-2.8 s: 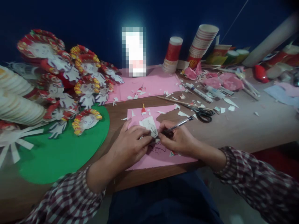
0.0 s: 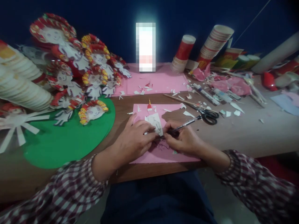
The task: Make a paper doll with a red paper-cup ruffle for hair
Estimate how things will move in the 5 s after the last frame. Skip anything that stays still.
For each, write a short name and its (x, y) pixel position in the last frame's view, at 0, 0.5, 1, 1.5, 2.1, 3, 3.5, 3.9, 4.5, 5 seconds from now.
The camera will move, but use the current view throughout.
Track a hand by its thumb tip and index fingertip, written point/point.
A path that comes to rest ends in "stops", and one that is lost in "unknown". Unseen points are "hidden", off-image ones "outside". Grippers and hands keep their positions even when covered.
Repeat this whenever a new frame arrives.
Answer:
black pen: (181, 127) (182, 127) (190, 118) (218, 120) (231, 161) (181, 121) (178, 125) stops
left hand: (151, 139)/(157, 137) (151, 140)/(156, 137) (151, 139)/(154, 138) (151, 139)/(154, 139) (152, 139)/(156, 136) (151, 139)/(152, 138) (149, 139)/(154, 131) stops
right hand: (164, 136)/(165, 136) (164, 137)/(165, 136) (174, 120)/(176, 122) (196, 120)/(196, 118) (215, 141)/(210, 135) (166, 129)/(165, 129) (162, 131)/(162, 132) stops

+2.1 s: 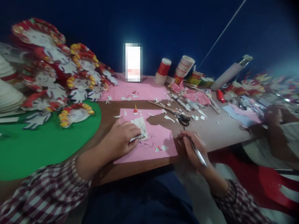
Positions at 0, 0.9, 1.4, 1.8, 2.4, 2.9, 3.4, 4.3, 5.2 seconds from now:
black pen: (197, 151) (161, 122) (159, 125) stops
right hand: (186, 137)/(183, 133) (149, 130)/(149, 129) (146, 132)/(146, 132) stops

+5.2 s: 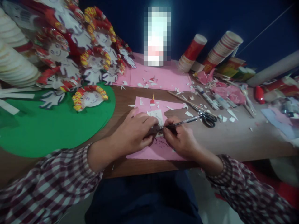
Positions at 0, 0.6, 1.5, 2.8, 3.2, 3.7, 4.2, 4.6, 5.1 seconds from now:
black pen: (182, 122) (181, 122) (181, 121) (181, 122) (181, 121) (181, 121) (185, 117) (185, 117) (183, 120)
right hand: (164, 128)/(165, 129) (164, 129)/(165, 130) (164, 130)/(165, 130) (165, 130)/(166, 131) (165, 130)/(166, 131) (166, 130)/(167, 131) (172, 125)/(172, 126) (169, 123)/(169, 124) (167, 126)/(166, 127)

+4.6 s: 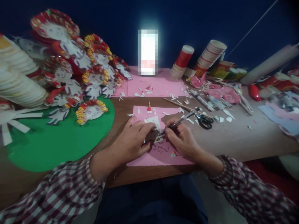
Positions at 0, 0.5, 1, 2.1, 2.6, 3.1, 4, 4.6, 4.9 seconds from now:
black pen: (180, 121) (178, 124) (177, 125) (176, 125) (176, 126) (176, 126) (177, 124) (176, 126) (176, 126)
left hand: (149, 140)/(155, 129) (149, 139)/(155, 130) (150, 140)/(155, 130) (151, 140)/(153, 140) stops
right hand: (165, 129)/(166, 130) (163, 131)/(163, 133) (162, 132)/(162, 133) (162, 133)/(162, 135) (162, 134)/(162, 135) (162, 135)/(163, 135) (164, 131)/(164, 132) (162, 133)/(162, 135) (162, 133)/(162, 134)

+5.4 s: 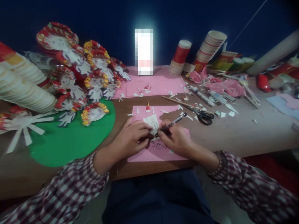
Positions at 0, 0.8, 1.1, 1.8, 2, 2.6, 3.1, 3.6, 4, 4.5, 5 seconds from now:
black pen: (171, 124) (172, 123) (172, 123) (172, 124) (172, 123) (172, 123) (173, 122) (173, 122) (174, 122) (200, 124) (178, 138)
right hand: (159, 132)/(160, 133) (160, 132)/(160, 133) (160, 132)/(160, 134) (160, 132)/(160, 134) (160, 133)/(160, 133) (160, 132)/(160, 134) (160, 132)/(161, 134) (161, 132)/(161, 134) (161, 132)/(161, 133) (175, 128)/(175, 126) (161, 140)/(160, 139)

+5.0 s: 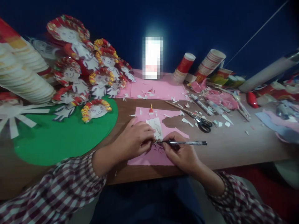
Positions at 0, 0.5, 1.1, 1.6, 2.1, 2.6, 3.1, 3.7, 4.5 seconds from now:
left hand: (150, 141)/(154, 142) (150, 140)/(154, 141) (150, 140)/(154, 142) (150, 140)/(153, 141) (151, 140)/(154, 141) (150, 140)/(154, 141) (150, 140)/(154, 141) (150, 140)/(154, 141) (151, 137)/(156, 133)

